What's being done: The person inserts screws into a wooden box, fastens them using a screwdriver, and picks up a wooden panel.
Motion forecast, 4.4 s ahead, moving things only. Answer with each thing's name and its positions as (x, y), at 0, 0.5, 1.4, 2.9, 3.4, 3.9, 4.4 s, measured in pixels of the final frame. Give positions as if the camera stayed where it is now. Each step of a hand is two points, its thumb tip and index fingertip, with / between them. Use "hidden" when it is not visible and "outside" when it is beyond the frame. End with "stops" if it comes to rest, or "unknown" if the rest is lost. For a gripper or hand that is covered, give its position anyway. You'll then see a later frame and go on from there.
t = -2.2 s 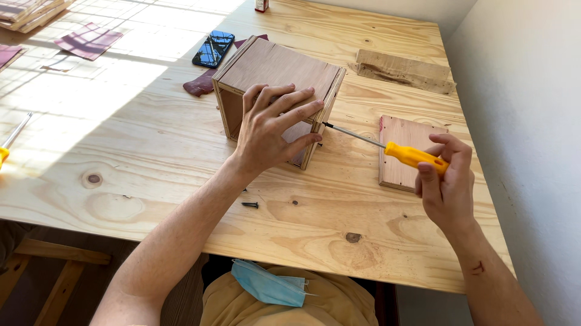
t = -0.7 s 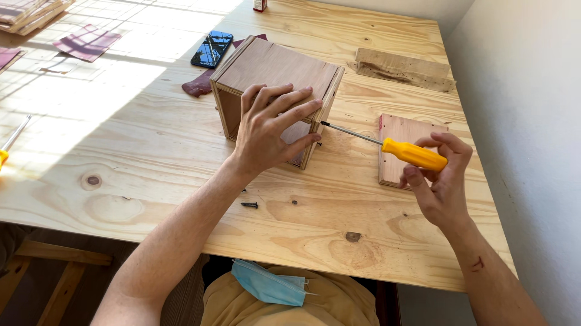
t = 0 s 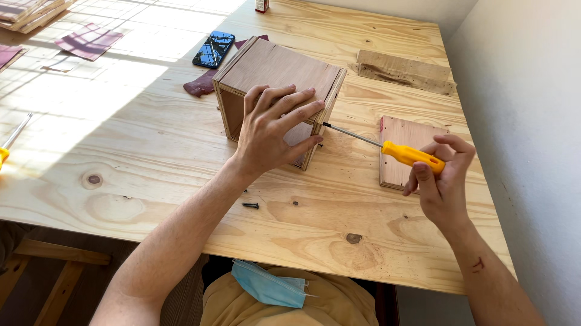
yellow-handled screwdriver: (389, 149) (390, 146) (388, 148) (354, 185) stops
black screw: (246, 190) (246, 190) (246, 190) (246, 190) (235, 194) (333, 88) (344, 76)
left hand: (323, 136)/(323, 104) (323, 135)/(324, 104) (323, 135)/(325, 106) (302, 127)/(320, 107) (288, 113)/(316, 100) (280, 86)/(259, 53) (267, 123)/(237, 64)
right hand: (422, 162)/(439, 139) (421, 163)/(432, 139) (416, 165)/(416, 149) (363, 203)/(378, 191) (257, 190)/(253, 193) (340, 94)/(336, 97) (344, 84)/(342, 89)

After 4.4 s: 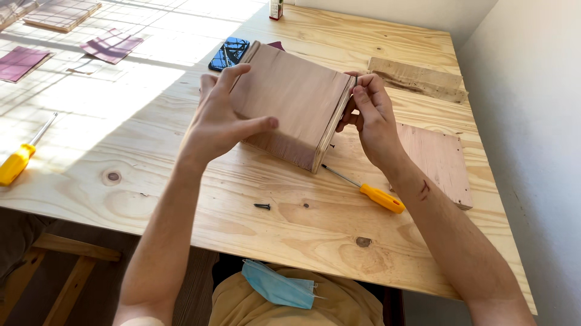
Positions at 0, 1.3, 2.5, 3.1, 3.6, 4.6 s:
wooden box: (289, 104) (281, 118) (282, 115) stops
yellow-handled screwdriver: (365, 188) (365, 188) (365, 188) (369, 182) (393, 166) (391, 167)
black screw: (356, 81) (324, 152) (326, 143) stops
left hand: (280, 125)/(252, 68) (314, 166)/(307, 142) (322, 150)/(313, 134) (319, 149)/(310, 133) (323, 142)/(307, 135) (325, 144)/(307, 136)
right hand: (355, 88)/(353, 93) (332, 158)/(331, 158) (329, 143)/(328, 153) (374, 194)/(372, 181) (396, 172)/(404, 164) (412, 178)/(426, 160)

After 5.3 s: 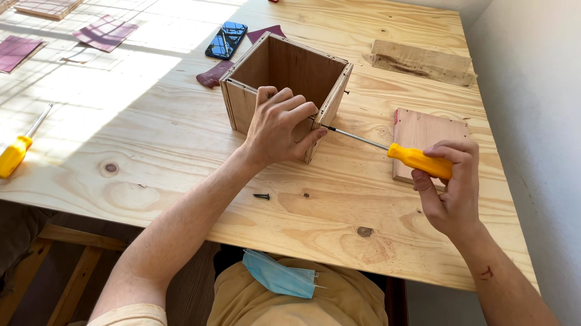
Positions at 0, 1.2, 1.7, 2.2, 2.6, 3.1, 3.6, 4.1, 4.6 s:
right hand: (418, 168)/(430, 151) (420, 150)/(404, 157) (412, 155)/(404, 165) (402, 151)/(392, 164) (399, 160)/(408, 147) (393, 163)/(398, 151) (395, 166)/(411, 154) (394, 164)/(402, 145) (404, 159)/(408, 144)

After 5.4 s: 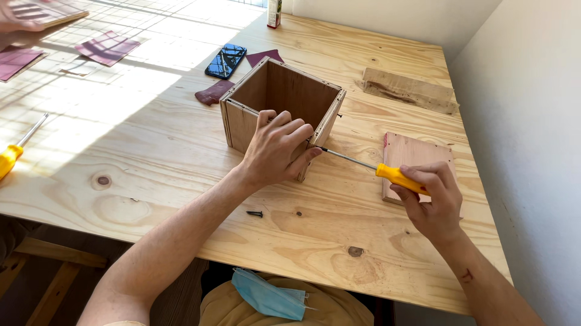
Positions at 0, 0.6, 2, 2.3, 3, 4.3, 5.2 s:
right hand: (395, 181)/(405, 168) (397, 179)/(393, 177) (394, 184)/(405, 168) (401, 188)/(413, 173) (397, 185)/(409, 172) (405, 179)/(402, 178) (403, 177)/(393, 172)

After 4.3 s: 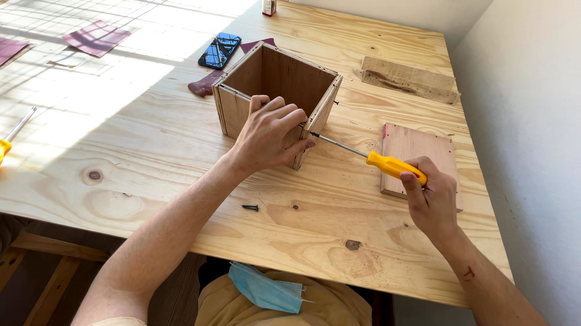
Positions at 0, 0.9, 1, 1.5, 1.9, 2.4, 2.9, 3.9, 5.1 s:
right hand: (404, 171)/(401, 169) (401, 168)/(392, 164) (396, 176)/(406, 158) (399, 174)/(403, 157) (404, 169)/(394, 163) (401, 171)/(394, 167) (401, 168)/(394, 169) (393, 177)/(398, 163) (394, 180)/(406, 165)

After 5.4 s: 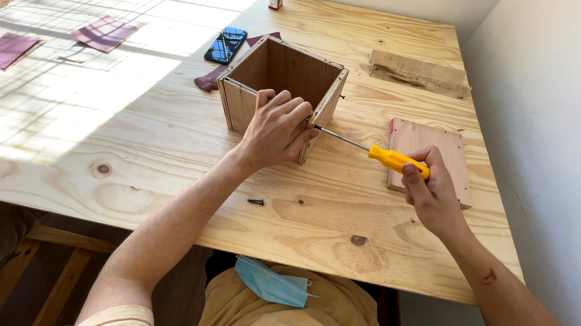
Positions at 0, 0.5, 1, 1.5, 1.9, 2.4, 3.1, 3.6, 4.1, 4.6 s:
wooden box: (282, 95) (283, 96) (284, 95) (284, 95) (283, 96) (283, 94) (276, 106) (284, 113) (279, 117) (272, 114)
yellow-handled screwdriver: (374, 151) (373, 152) (372, 151) (371, 155) (368, 171) (361, 177) (353, 170) (357, 172) stops
left hand: (317, 132)/(307, 119) (317, 131)/(308, 118) (318, 130)/(308, 117) (318, 131)/(307, 119) (310, 142)/(307, 116) (295, 149)/(307, 121) (272, 159)/(300, 159) (265, 175)/(316, 154) (264, 177)/(312, 159) (322, 170)/(315, 120)
right hand: (409, 164)/(405, 162) (403, 166)/(400, 159) (404, 160)/(397, 164) (402, 165)/(396, 165) (387, 182)/(391, 179) (366, 189)/(372, 172) (358, 192)/(355, 182) (353, 196)/(351, 183) (351, 200)/(350, 187) (307, 222)/(279, 205)

